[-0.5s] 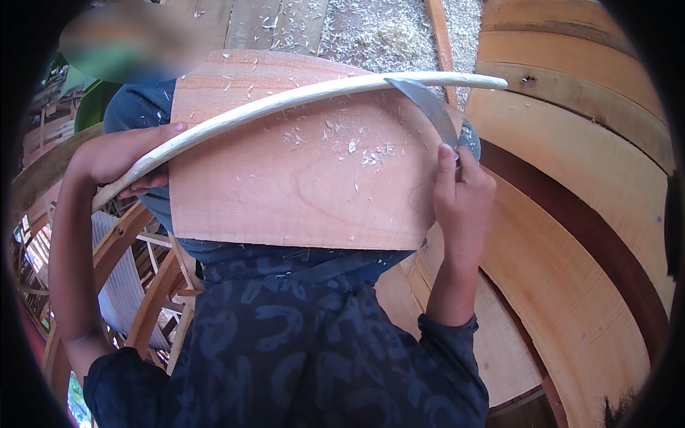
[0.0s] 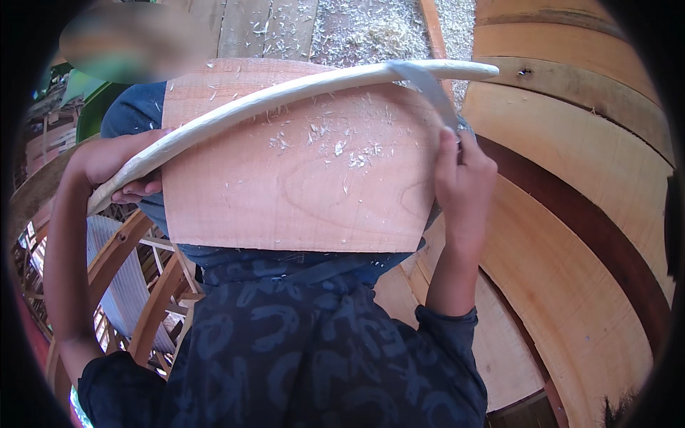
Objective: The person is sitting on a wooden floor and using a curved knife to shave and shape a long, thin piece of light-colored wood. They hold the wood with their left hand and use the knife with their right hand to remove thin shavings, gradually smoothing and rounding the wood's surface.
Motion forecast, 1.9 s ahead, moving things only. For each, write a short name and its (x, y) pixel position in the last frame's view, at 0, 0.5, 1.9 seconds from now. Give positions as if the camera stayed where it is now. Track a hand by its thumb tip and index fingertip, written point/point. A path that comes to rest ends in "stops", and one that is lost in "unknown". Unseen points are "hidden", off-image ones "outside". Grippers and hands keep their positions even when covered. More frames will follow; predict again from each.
long curved pale wood piece: (284, 94) (285, 92) (263, 160)
curved carving knife: (441, 105) (490, 94) (342, 193)
left hand: (168, 122)/(147, 185) (169, 119)/(148, 183) (282, 235)/(238, 156)
right hand: (462, 123)/(459, 140) (483, 112)/(480, 132) (358, 215)/(375, 211)

